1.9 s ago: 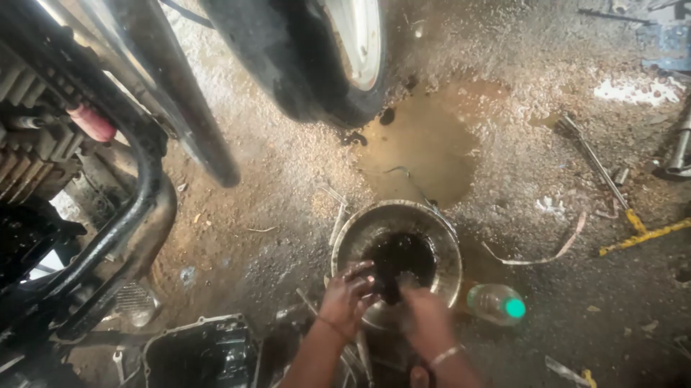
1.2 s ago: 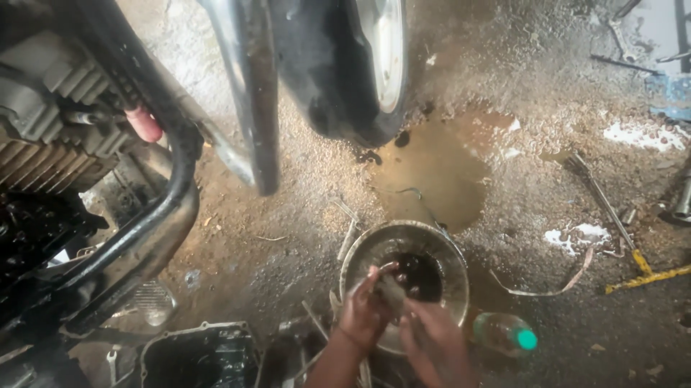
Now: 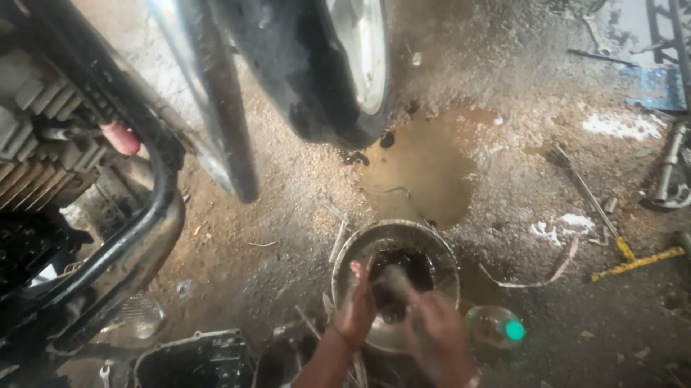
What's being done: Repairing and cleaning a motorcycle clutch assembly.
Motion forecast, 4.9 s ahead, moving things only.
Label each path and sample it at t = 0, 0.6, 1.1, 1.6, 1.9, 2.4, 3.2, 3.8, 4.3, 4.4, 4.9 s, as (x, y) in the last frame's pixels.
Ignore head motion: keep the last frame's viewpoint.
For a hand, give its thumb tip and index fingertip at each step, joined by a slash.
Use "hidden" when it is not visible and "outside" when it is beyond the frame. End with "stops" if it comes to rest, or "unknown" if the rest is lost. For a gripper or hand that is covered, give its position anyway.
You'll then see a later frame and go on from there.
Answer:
paint brush with dark handle: (413, 307) (422, 324) (411, 312) (410, 334) (397, 329) (409, 320) (400, 329) (424, 319) (399, 344) (418, 312) (395, 324)
left hand: (374, 287)/(370, 260) (351, 262)/(371, 254) (368, 263)/(390, 260) (360, 264)/(389, 264) (377, 289)/(394, 277) (377, 290)/(379, 286) (378, 285)/(383, 278) (373, 296)/(371, 269) (350, 264)/(378, 253) (364, 271)/(384, 258) (354, 266)/(387, 257)
right hand: (406, 312)/(405, 291) (397, 327)/(395, 307) (401, 311)/(399, 292) (413, 323)/(406, 310) (402, 318)/(394, 299) (400, 324)/(401, 303) (395, 327)/(389, 309) (411, 322)/(413, 302) (388, 352)/(386, 332) (403, 318)/(402, 306) (393, 319)/(392, 307)

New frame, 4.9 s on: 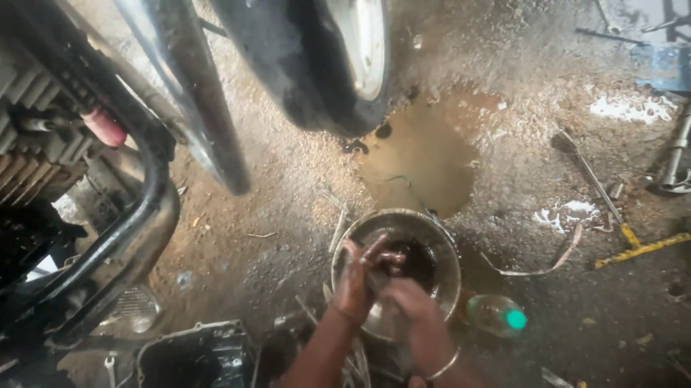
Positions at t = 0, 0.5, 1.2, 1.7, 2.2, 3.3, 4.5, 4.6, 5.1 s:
paint brush with dark handle: (393, 313) (403, 304) (412, 310) (391, 313) (412, 298) (415, 319) (427, 306) (417, 305) (433, 290)
small dark rectangular mesh strainer: (377, 276) (375, 277) (375, 281) (369, 279) (370, 282) (389, 267) (390, 274) (384, 275) (384, 269)
left hand: (352, 256)/(385, 246) (379, 275)/(378, 248) (386, 260)/(405, 254) (343, 242)/(389, 244) (360, 250)/(386, 250) (381, 276)/(373, 264) (384, 292)/(390, 272) (392, 294)/(390, 269) (384, 288)/(386, 268)
right hand: (391, 308)/(390, 296) (401, 309)/(396, 288) (403, 309)/(402, 293) (391, 310)/(389, 294) (408, 294)/(407, 277) (418, 329)/(412, 292) (419, 300)/(418, 285) (414, 301)/(412, 286) (420, 294)/(420, 280)

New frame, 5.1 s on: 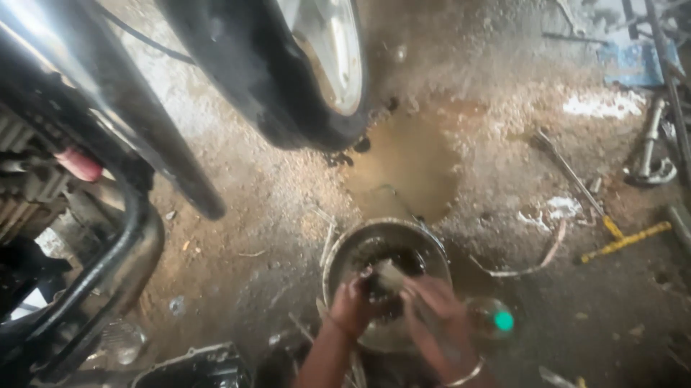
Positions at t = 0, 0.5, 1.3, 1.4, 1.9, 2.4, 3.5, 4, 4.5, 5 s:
paint brush with dark handle: (416, 302) (410, 312) (377, 318) (389, 329) (379, 340) (391, 332) (379, 344) (429, 324) (417, 322) (417, 322)
small dark rectangular mesh strainer: (373, 282) (361, 286) (349, 287) (360, 293) (354, 294) (355, 298) (354, 303) (353, 307) (340, 314) (351, 311)
plastic bottle of orange liquid with green cap: (486, 318) (486, 318) (486, 318) (486, 318) (486, 318) (486, 318) (486, 318) (486, 318) (486, 318) (528, 318)
left hand: (375, 301)/(375, 281) (378, 300)/(366, 274) (351, 285)/(352, 269) (366, 286)/(368, 271) (363, 294)/(367, 298) (360, 285)/(376, 280) (366, 301)/(371, 286) (340, 285)/(357, 271) (333, 300)/(352, 281) (327, 287)/(356, 271)
right hand: (404, 307)/(402, 292) (404, 306)/(397, 287) (375, 313)/(366, 298) (381, 313)/(377, 299) (373, 330)/(366, 312) (383, 319)/(383, 301) (386, 317)/(382, 309) (411, 310)/(413, 298) (431, 378)/(431, 378) (494, 325)/(495, 316)

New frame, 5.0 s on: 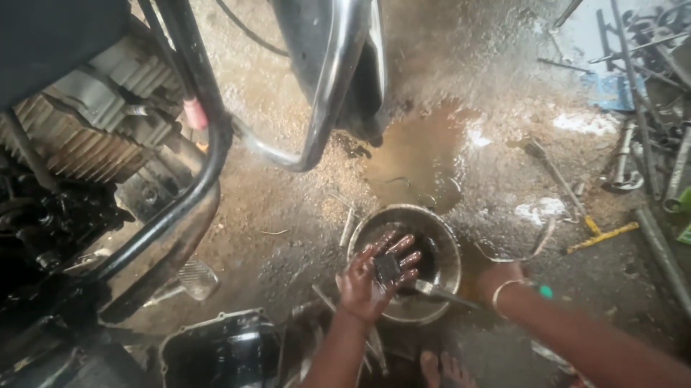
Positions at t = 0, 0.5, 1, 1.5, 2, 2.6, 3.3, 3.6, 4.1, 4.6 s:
small dark rectangular mesh strainer: (387, 267) (394, 259) (387, 254) (383, 252) (389, 251) (390, 245) (399, 244) (398, 249) (406, 226) (401, 226)
plastic bottle of orange liquid with green cap: (526, 289) (640, 191) (568, 299) outside hidden outside hidden hidden outside outside
left hand: (366, 246)/(391, 235) (369, 246)/(394, 233) (374, 245)/(383, 212) (370, 237)/(384, 211) (378, 221)/(388, 214) (412, 260)/(406, 214) (375, 210)/(416, 214) (396, 224)/(417, 210) (410, 229)/(405, 202) (417, 233)/(412, 212)
right hand: (496, 296)/(496, 290) (575, 225)/(580, 205) (489, 295)/(509, 247) (566, 360)/(576, 293) outside outside outside outside (677, 380)/outside (673, 382)/outside

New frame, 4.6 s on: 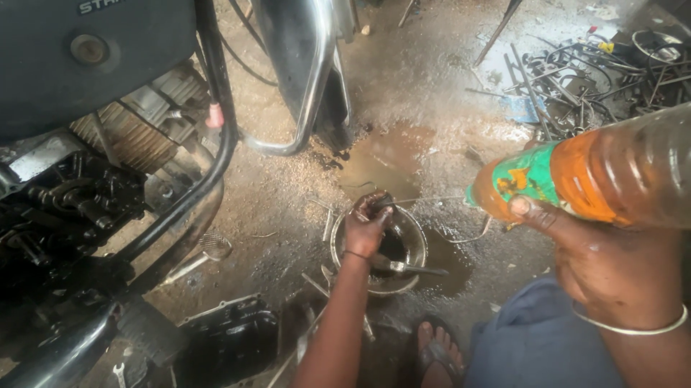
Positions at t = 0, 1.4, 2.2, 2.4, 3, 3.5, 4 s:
small dark rectangular mesh strainer: (379, 205) (381, 217) (386, 209) (388, 215) stops
plastic bottle of orange liquid with green cap: (588, 175) (607, 170) (609, 178) (611, 172) (609, 164) (615, 167) (610, 180)
left hand: (392, 208)/(386, 193) (373, 198)/(387, 196) (396, 218)/(394, 192) (387, 207)/(396, 193) (396, 206)/(398, 197) (365, 195)/(393, 197) (380, 201)/(393, 194)
right hand: (530, 204)/(563, 155) (522, 213)/(552, 160) (522, 216)/(549, 169) (518, 217)/(542, 181) (532, 207)/(567, 153) (528, 210)/(562, 159) (526, 220)/(555, 175)

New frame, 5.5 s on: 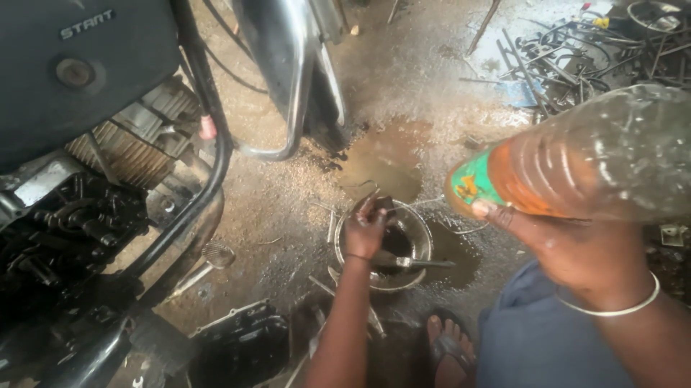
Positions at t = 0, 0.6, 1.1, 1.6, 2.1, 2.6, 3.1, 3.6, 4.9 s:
plastic bottle of orange liquid with green cap: (572, 162) (579, 168) (578, 168) (580, 171) (578, 168) (577, 172) (572, 168) (572, 166) (598, 158)
left hand: (386, 210)/(378, 189) (372, 203)/(374, 190) (382, 211)/(369, 189) (391, 209)/(374, 193) (389, 212)/(374, 193) (382, 202)/(382, 193) (384, 205)/(385, 194) (383, 207)/(384, 194) (391, 210)/(382, 188)
right hand: (488, 211)/(510, 162) (492, 216)/(498, 170) (489, 213)/(488, 179) (489, 219)/(504, 169) (492, 212)/(506, 167) (503, 209)/(516, 168) (500, 212)/(519, 169) (500, 211)/(526, 167) (512, 205)/(539, 159)

